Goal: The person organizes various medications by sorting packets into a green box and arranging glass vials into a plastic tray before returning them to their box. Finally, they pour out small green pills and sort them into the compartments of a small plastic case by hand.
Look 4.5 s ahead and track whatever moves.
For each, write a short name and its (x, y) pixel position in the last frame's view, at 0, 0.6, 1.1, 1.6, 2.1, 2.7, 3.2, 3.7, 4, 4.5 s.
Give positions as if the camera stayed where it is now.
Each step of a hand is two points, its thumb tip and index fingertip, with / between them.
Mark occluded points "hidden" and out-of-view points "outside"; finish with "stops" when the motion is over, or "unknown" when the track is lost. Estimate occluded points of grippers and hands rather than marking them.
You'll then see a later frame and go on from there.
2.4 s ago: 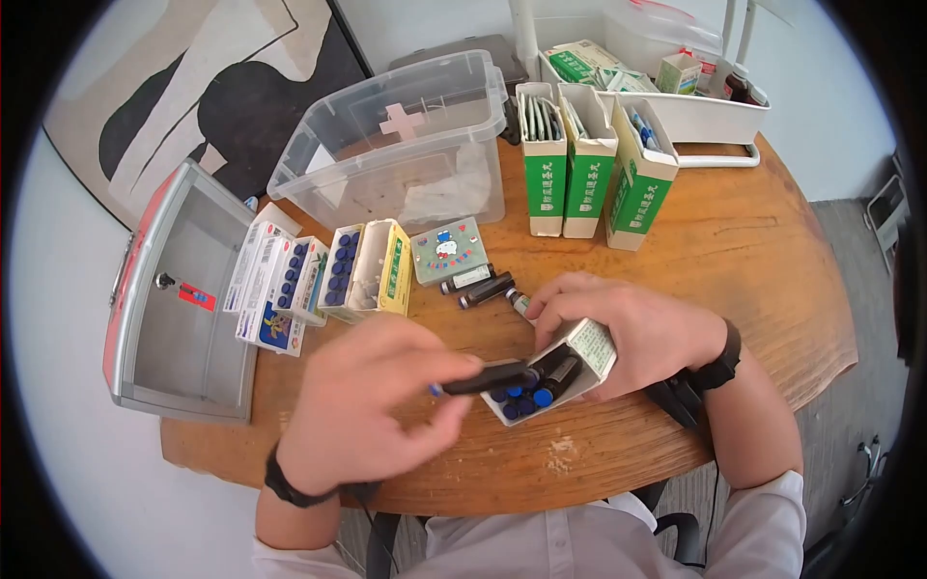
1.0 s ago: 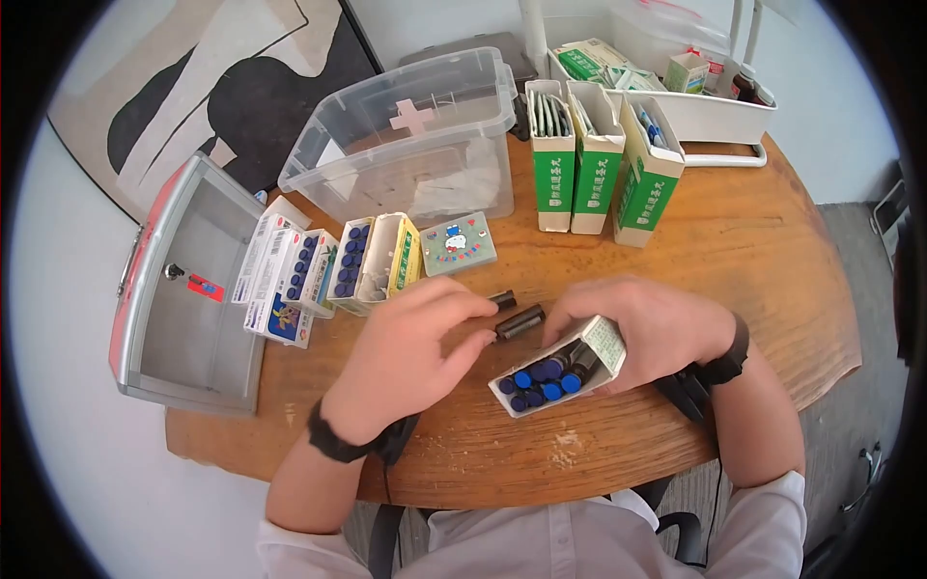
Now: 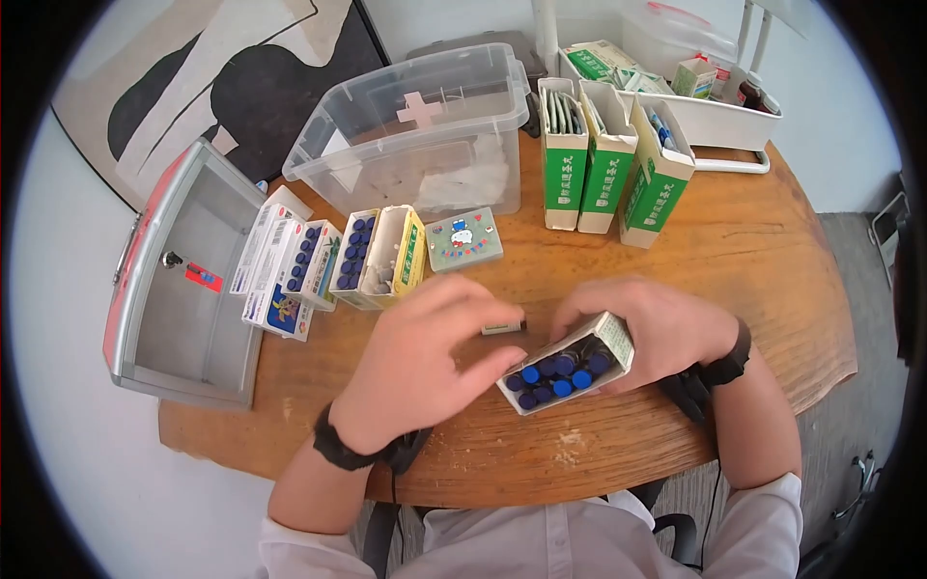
white floral medicine box: (568, 363) (579, 363) (584, 358) (583, 357) (566, 360) (306, 360) (307, 325) (325, 288) (332, 264) (332, 264)
white floral medicine box: (355, 256) (355, 256) (355, 256) (355, 256) (355, 256) (355, 256) (355, 256) (355, 256) (355, 256) (356, 276)
dark vial with blue cap: (501, 327) (552, 375) (558, 363) (575, 348) hidden hidden hidden hidden hidden hidden
left hand: (505, 349)/(511, 316) (513, 403)/(532, 371) (538, 380)/(559, 342) (541, 373)/(557, 360) (554, 405)/(551, 333) (326, 393)/(295, 380) (322, 358)/(293, 340) (321, 323)/(295, 322) (338, 332)/(334, 328) (340, 324)/(328, 321)
right hand: (592, 391)/(560, 338) (592, 392)/(560, 337) (590, 386)/(560, 334) (589, 387)/(559, 338) (587, 385)/(560, 333) (563, 392)/(528, 324) (564, 389)/(534, 325) stops

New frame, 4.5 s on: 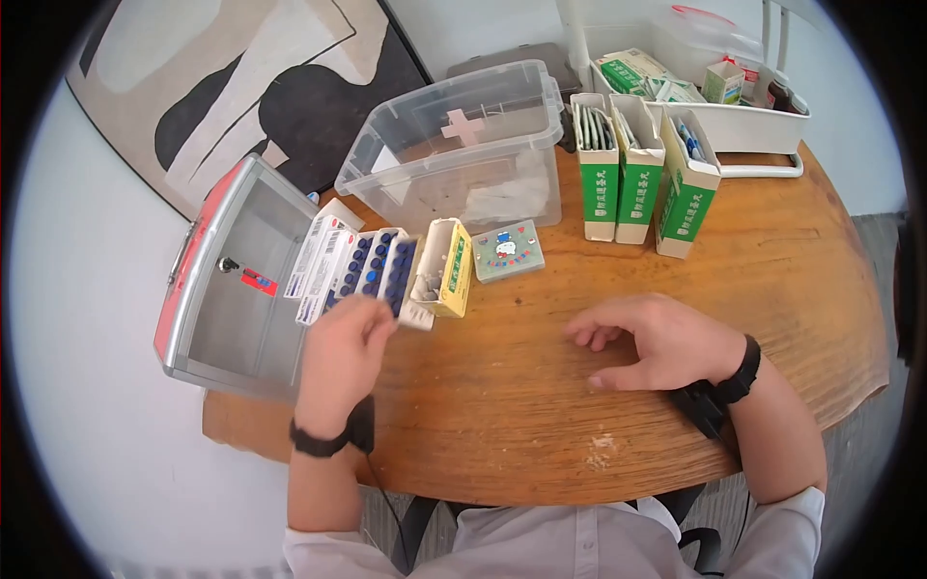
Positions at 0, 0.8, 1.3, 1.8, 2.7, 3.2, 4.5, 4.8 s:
white floral medicine box: (406, 284) (564, 347) (561, 339) (590, 355) (633, 343) (609, 328) (599, 354) (601, 352)
dark vial with blue cap: hidden hidden hidden (499, 345) (511, 354) (506, 365) (575, 375) (574, 375)
dark vial with blue cap: hidden hidden hidden (526, 336) (526, 336) (526, 336) (538, 370) (564, 368)
left hand: (390, 328)/(378, 324) (545, 407)/(540, 354) (523, 374)/(539, 322) (563, 419)/(576, 367) (502, 373)/(514, 345) (506, 390)/(499, 365) (518, 397)/(526, 375) (539, 413)/(558, 380)
right hand: (594, 387)/(573, 333) (574, 337)/(569, 293) (588, 292)/(584, 282) (600, 301)/(589, 278) (647, 318)/(621, 305) (631, 334)/(604, 284) (617, 377)/(595, 322) (615, 380)/(595, 324)

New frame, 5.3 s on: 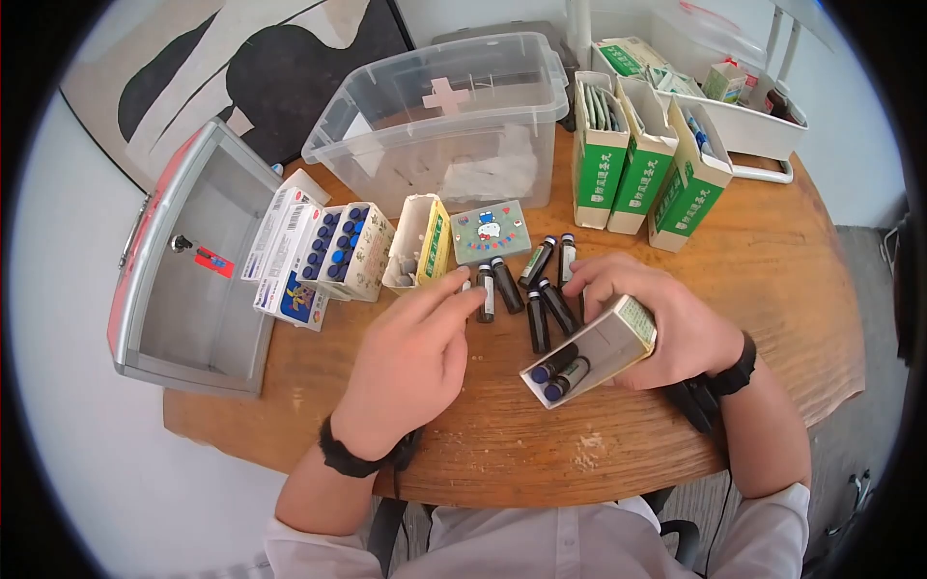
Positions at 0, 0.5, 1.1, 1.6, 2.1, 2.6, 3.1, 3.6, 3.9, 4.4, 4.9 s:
white floral medicine box: (591, 352) (589, 352) (605, 348) (599, 366) (592, 360) (601, 354) (593, 356) (594, 348) (601, 349) (615, 348) (604, 371)
dark vial with blue cap: (465, 287) (485, 364) (582, 373) hidden hidden hidden hidden hidden hidden hidden hidden
dark vial with blue cap: (485, 292) (485, 292) (485, 292) (467, 274) (479, 309) (560, 381) (557, 359) hidden hidden hidden hidden
dark vial with blue cap: (505, 285) (505, 285) (505, 285) (505, 285) (505, 285) (505, 285) (505, 285) (493, 329) (543, 369) (599, 368) hidden
left hand: (459, 329)/(475, 294) (444, 370)/(459, 349) (511, 396)/(572, 393) (469, 325)/(501, 295) (466, 314)/(497, 283) (537, 405)/(560, 383) (502, 365)/(552, 337) (468, 328)/(491, 308) (528, 386)/(544, 349) (568, 400)/(594, 388) (513, 346)/(547, 326)
right hand: (606, 374)/(592, 315) (605, 378)/(587, 312) (610, 377)/(590, 310) (619, 388)/(603, 338) (608, 395)/(600, 330) (607, 387)/(598, 327) (614, 375)/(598, 325) (616, 369)/(596, 318) (617, 371)/(597, 319) (619, 370)/(599, 322) (621, 370)/(603, 333)

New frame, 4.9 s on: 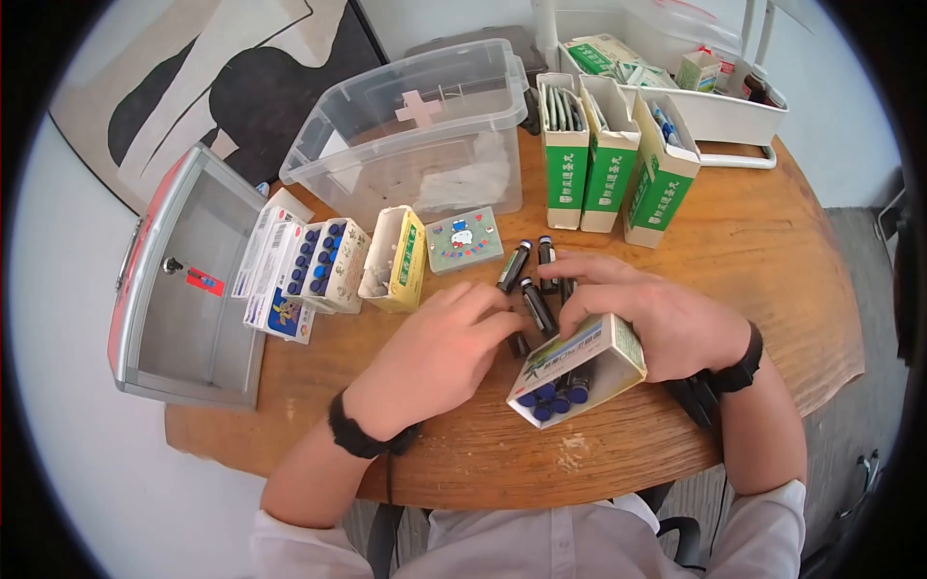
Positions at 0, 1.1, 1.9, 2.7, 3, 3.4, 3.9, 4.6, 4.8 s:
white floral medicine box: (578, 371) (578, 366) (610, 355) (611, 351) (613, 349) (586, 366) stops
dark vial with blue cap: (537, 307) (540, 311) (600, 366) hidden hidden hidden hidden hidden hidden
dark vial with blue cap: (513, 266) (513, 266) (513, 266) (589, 391) (599, 374) hidden hidden hidden hidden
dark vial with blue cap: (546, 263) (546, 263) (546, 263) (546, 263) (546, 263) (554, 266) (480, 314) hidden hidden
dark vial with blue cap: (566, 287) (566, 287) (566, 287) (566, 287) (566, 287) (566, 287) (566, 287) (566, 287) (547, 304)
left hand: (488, 350)/(519, 329) (496, 308)/(534, 286) (551, 390)/(587, 387) (561, 399)/(608, 366) (565, 372)/(611, 355) (544, 292)/(582, 277) (476, 334)/(504, 297) (546, 290)/(575, 272) (508, 317)/(533, 301)

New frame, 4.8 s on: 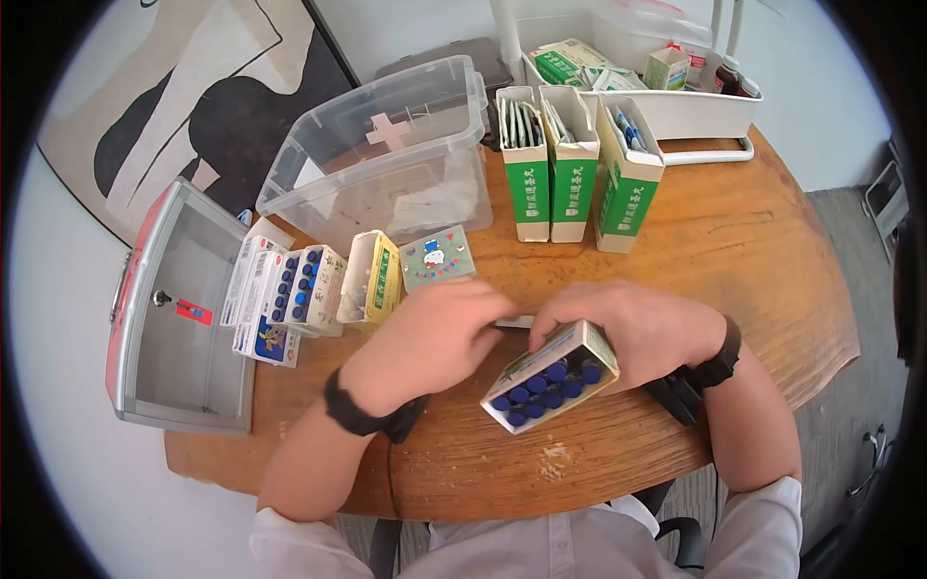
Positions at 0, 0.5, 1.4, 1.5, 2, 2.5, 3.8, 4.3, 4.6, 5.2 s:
white floral medicine box: (552, 376) (579, 354) (397, 395) (340, 398) (319, 351) (335, 319) (342, 282) stops
yellow medicine box: (371, 278) (371, 278) (371, 278) (371, 278) (371, 278) (371, 278) (474, 386) (499, 386) (506, 375) (509, 383)
dark vial with blue cap: (513, 321) (569, 351) hidden hidden hidden hidden hidden hidden hidden hidden
left hand: (481, 334)/(505, 316) (551, 379)/(586, 361) (396, 446)/(360, 410) (356, 438)/(320, 412) (330, 386)/(296, 368) (335, 339)/(296, 331) (449, 452)/(421, 444) (454, 394)/(447, 324) (455, 393)/(426, 321) (483, 460)/(491, 393)
right hand: (579, 388)/(542, 346) (579, 390)/(540, 338) (551, 403)/(513, 317) (549, 404)/(508, 326) (546, 398)/(517, 336) (546, 394)/(520, 338) (525, 412)/(499, 349) (508, 356)/(502, 286) (509, 341)/(510, 307) (522, 344)/(510, 298)

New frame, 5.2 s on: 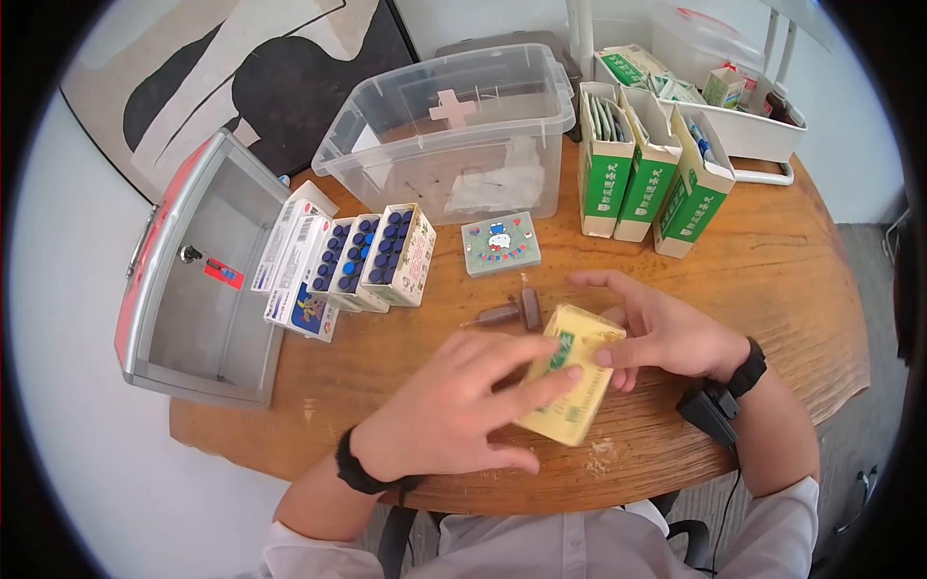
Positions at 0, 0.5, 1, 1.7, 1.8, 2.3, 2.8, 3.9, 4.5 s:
yellow medicine box: (569, 373) (592, 363) (576, 366) (581, 365) (585, 365) (585, 365) (586, 360) (583, 372) (593, 368)
brown ampoule: hidden (484, 387) (536, 372) (551, 369) (555, 366) (554, 361) (558, 364) (546, 377) hidden
brown ampoule: hidden (496, 353) (496, 353) (537, 397) (537, 370) (538, 365) (504, 371) (566, 379) hidden
brown ampoule: (497, 314) (497, 314) (497, 314) (497, 314) (497, 314) (497, 314) (497, 314) (504, 341) (579, 372)
left hand: (541, 451)/(566, 381) (473, 416)/(474, 382) (510, 419)/(535, 398) (512, 418)/(522, 401) (528, 397)/(542, 383) (506, 384)/(534, 370) (470, 368)/(481, 355) (482, 350)/(492, 332) (528, 387)/(551, 377)
right hand: (596, 334)/(574, 289) (615, 388)/(590, 344) (608, 385)/(584, 342) (610, 381)/(585, 333) (607, 386)/(581, 336) (607, 384)/(584, 334) (624, 376)/(593, 333) (610, 385)/(583, 344) (610, 386)/(582, 336)

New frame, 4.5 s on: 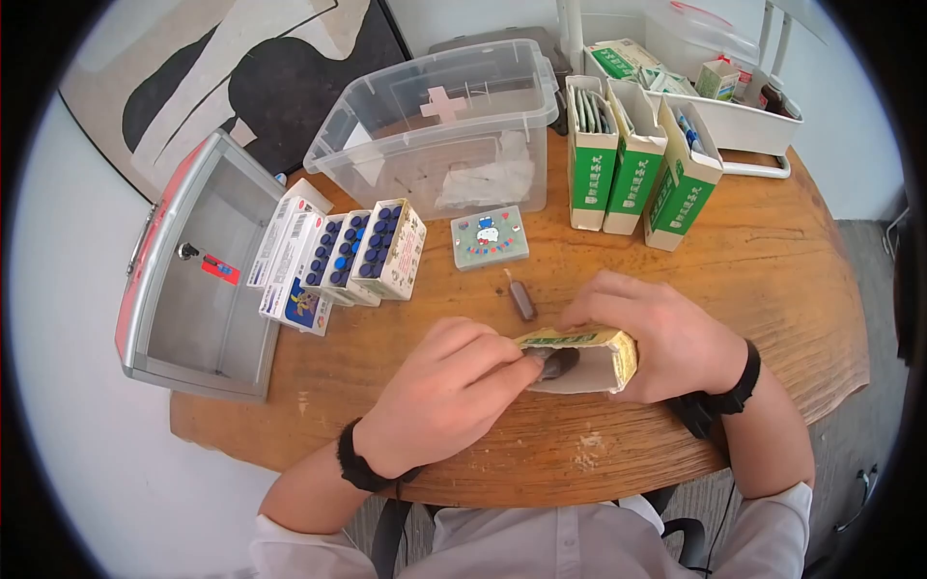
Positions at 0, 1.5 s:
left hand: (513, 379)/(534, 369) (530, 406)/(545, 342)

